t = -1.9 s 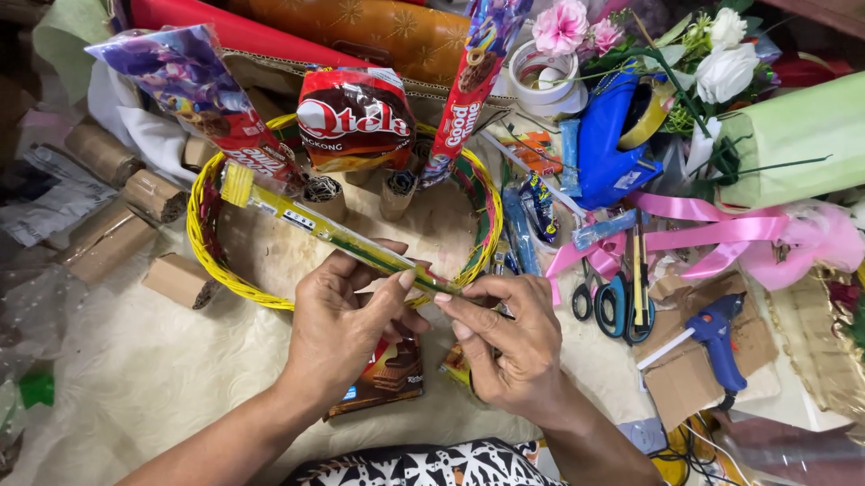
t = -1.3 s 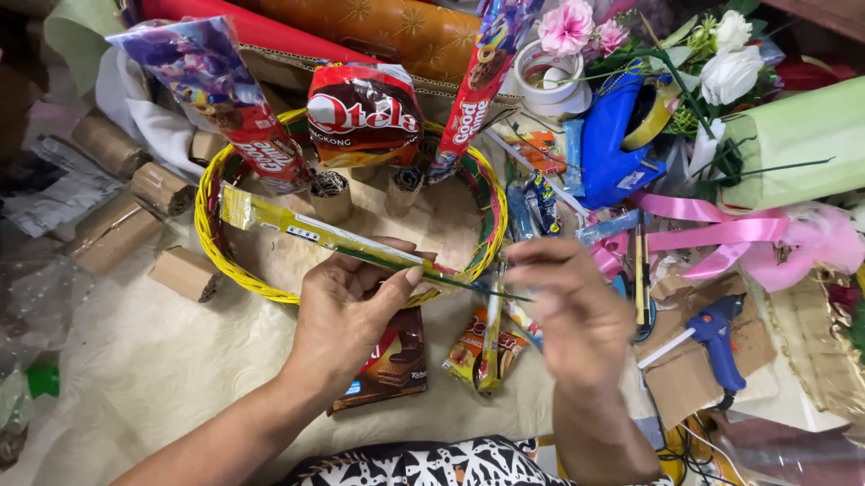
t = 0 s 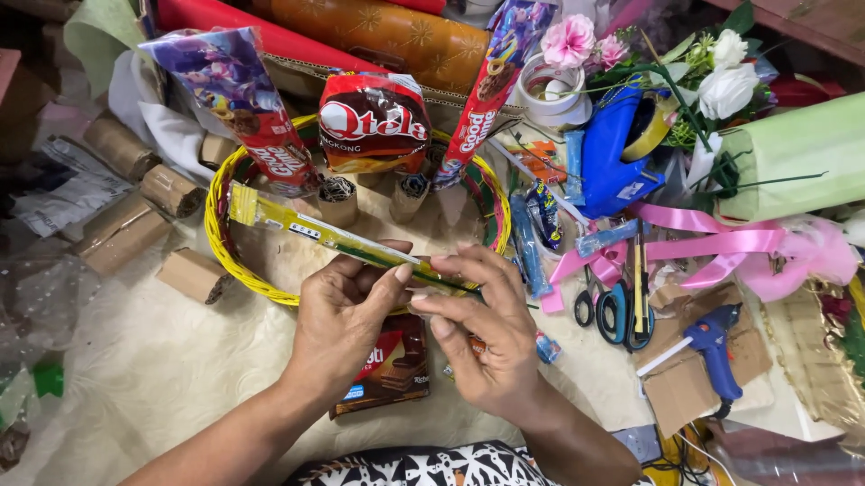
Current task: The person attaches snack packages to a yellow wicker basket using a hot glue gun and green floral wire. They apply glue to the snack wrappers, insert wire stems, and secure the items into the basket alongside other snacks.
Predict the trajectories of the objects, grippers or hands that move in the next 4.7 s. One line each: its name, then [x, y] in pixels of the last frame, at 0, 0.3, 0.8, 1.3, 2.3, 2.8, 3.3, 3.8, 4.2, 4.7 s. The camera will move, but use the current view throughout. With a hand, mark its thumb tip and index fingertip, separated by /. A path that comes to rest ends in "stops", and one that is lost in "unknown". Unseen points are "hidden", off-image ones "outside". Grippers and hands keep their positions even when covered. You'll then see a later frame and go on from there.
yellow and white Chocolatos snack stick with green wire stem: [349, 243] [348, 246] [345, 256] [352, 265] [370, 279] [369, 286] [367, 269] [392, 263] [425, 267] [432, 270]
left hand: [405, 269]/[412, 248] [407, 274]/[412, 266] [410, 273]/[419, 272] [417, 283]/[427, 266] [429, 300]/[424, 243] [435, 306]/[435, 254] [434, 312]/[445, 297] [431, 328]/[450, 279] [426, 322]/[453, 278] [433, 324]/[460, 284]
right hand: [441, 316]/[417, 300] [436, 305]/[417, 284] [441, 302]/[423, 280] [444, 306]/[435, 274] [457, 289]/[441, 266] [457, 296]/[443, 285] [578, 217]/[586, 194] [650, 152]/[646, 183] [664, 158]/[651, 178] [640, 187]/[638, 197]

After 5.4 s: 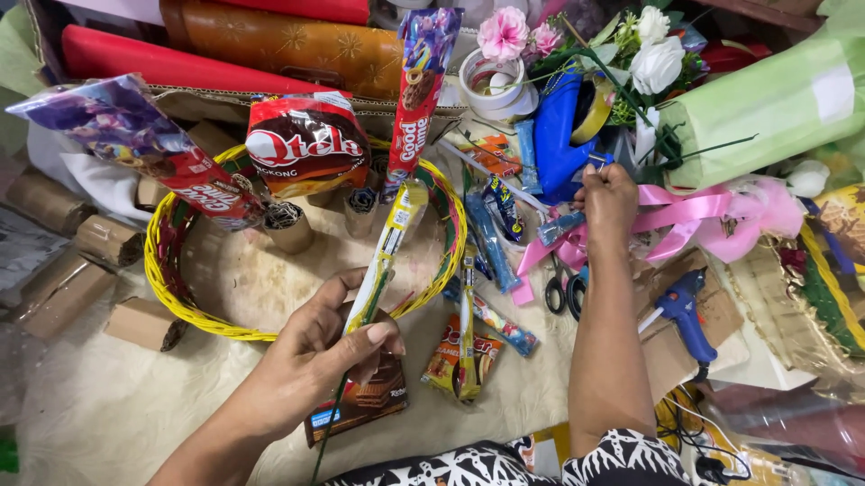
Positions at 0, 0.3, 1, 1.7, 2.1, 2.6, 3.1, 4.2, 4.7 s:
yellow and white Chocolatos snack stick with green wire stem: [374, 281] [372, 280] [366, 277] [370, 293] [370, 296] [375, 289] [348, 268] [334, 262] [353, 281]
piece of clear tape: hidden [595, 161] [514, 200] [388, 278] [386, 275] [385, 290] [386, 310] [388, 298] [396, 287]
left hand: [383, 327]/[392, 286] [380, 321]/[396, 291] [370, 308]/[385, 323] [376, 314]/[388, 343] [380, 317]/[391, 344] [366, 310]/[384, 338] [380, 325]/[360, 249] [365, 300]/[348, 252] [335, 280]/[357, 306]
right hand: [588, 170]/[587, 186] [588, 172]/[586, 189] [532, 203]/[523, 214] [405, 287]/[389, 293] [396, 285]/[386, 290] [402, 290]/[408, 305] [399, 321]/[409, 320] [410, 307]/[416, 316] [427, 298]/[437, 311]

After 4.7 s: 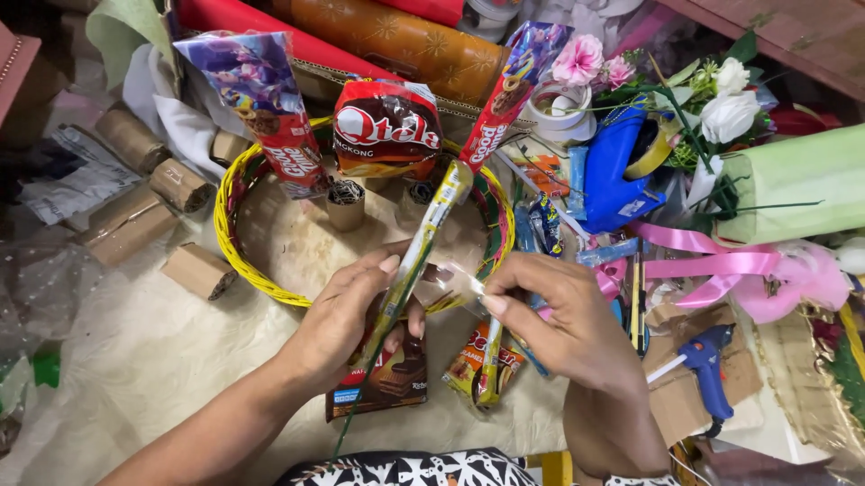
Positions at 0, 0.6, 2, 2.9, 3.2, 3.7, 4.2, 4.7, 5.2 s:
yellow and white Chocolatos snack stick with green wire stem: [411, 267] [419, 270] [418, 296] [424, 274] [430, 272] [433, 269] [357, 220] [320, 215] [323, 191]
piece of clear tape: [459, 279] [430, 266] [424, 271] hidden hidden hidden hidden hidden hidden
left hand: [395, 262]/[410, 292] [386, 258]/[435, 251] [410, 279]/[418, 245] [407, 282]/[429, 252] [410, 279]/[423, 236] [427, 311]/[433, 267] [353, 242]/[384, 217] [312, 237]/[353, 203] [388, 268]/[384, 219]
right hand: [489, 296]/[494, 310] [455, 269]/[452, 280] [438, 270]/[442, 276] [432, 282]/[420, 266] [435, 284]/[422, 275] [432, 289]/[427, 285] [416, 307]/[413, 303] [374, 357]/[388, 342] [386, 308]/[380, 294]

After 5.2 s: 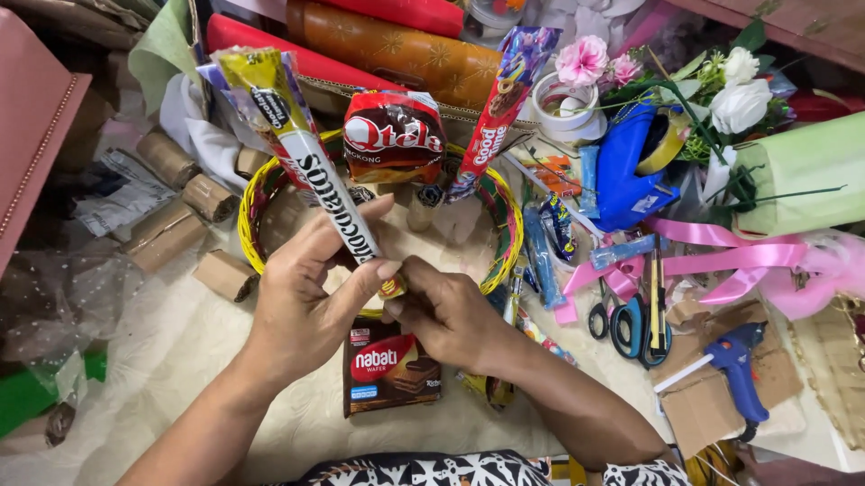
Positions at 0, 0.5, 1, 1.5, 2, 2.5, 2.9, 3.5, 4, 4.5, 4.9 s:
yellow and white Chocolatos snack stick with green wire stem: [330, 196] [414, 76] [411, 86] [427, 93] [434, 88] [425, 84] [418, 76] [433, 67] [429, 60] [483, 61] [494, 62]
left hand: [390, 264]/[386, 219] [450, 172]/[431, 131] [448, 169]/[442, 127] [457, 167]/[453, 121] [448, 160]/[433, 147] [452, 157]/[444, 107] [444, 151]/[432, 111] [442, 146]/[433, 108] [442, 154]/[435, 145] [407, 226]/[413, 214] [417, 219]/[413, 211]
right hand: [394, 305]/[388, 292] [440, 218]/[434, 212] [449, 223]/[433, 219] [452, 196]/[438, 193] [443, 195]/[431, 189] [436, 197]/[456, 205] [433, 196]/[446, 202] [435, 192]/[450, 206] [438, 193]/[437, 180] [441, 184]/[437, 183] [443, 179]/[440, 182]

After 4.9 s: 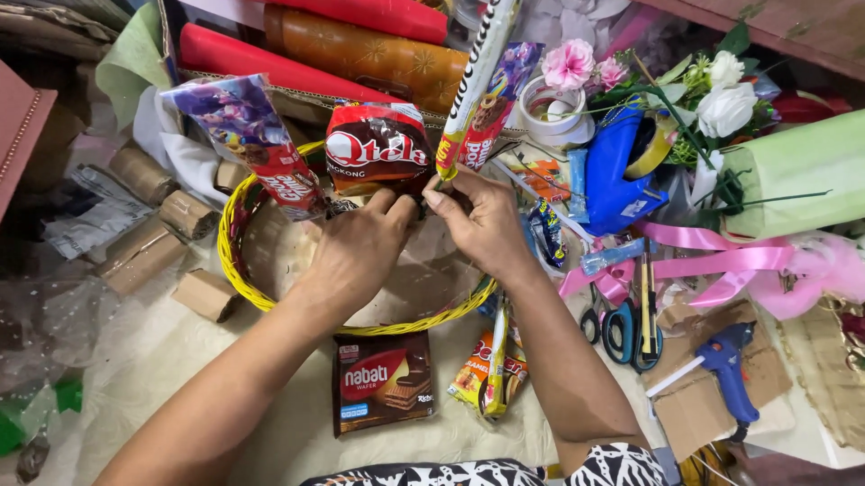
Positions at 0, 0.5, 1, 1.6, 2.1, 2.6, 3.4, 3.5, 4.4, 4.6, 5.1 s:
yellow and white Chocolatos snack stick with green wire stem: [477, 74] [479, 74] [486, 73] [486, 73] [475, 83] [480, 86] [498, 84] [504, 73] [499, 71] [486, 64] [460, 87]

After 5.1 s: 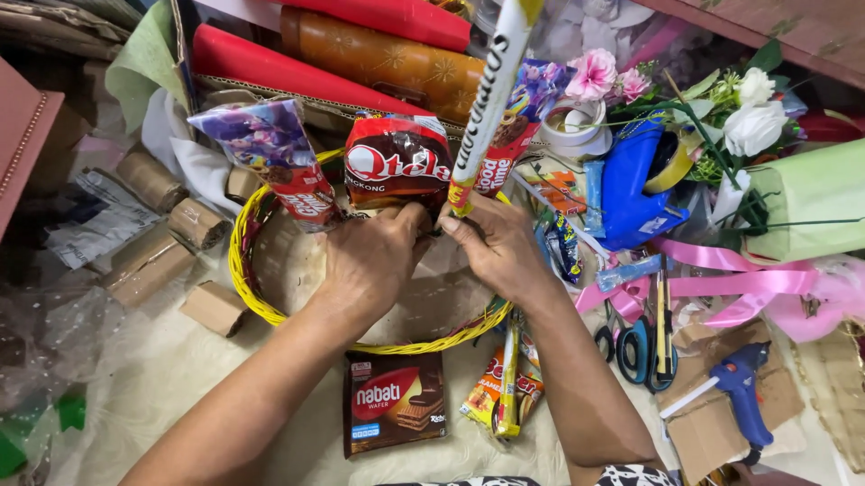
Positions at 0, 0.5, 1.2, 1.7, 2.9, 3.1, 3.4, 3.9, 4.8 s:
yellow and white Chocolatos snack stick with green wire stem: [489, 103] [520, 87] [503, 101] [504, 102] [532, 124] [522, 128] [567, 126] [542, 139] [509, 127]

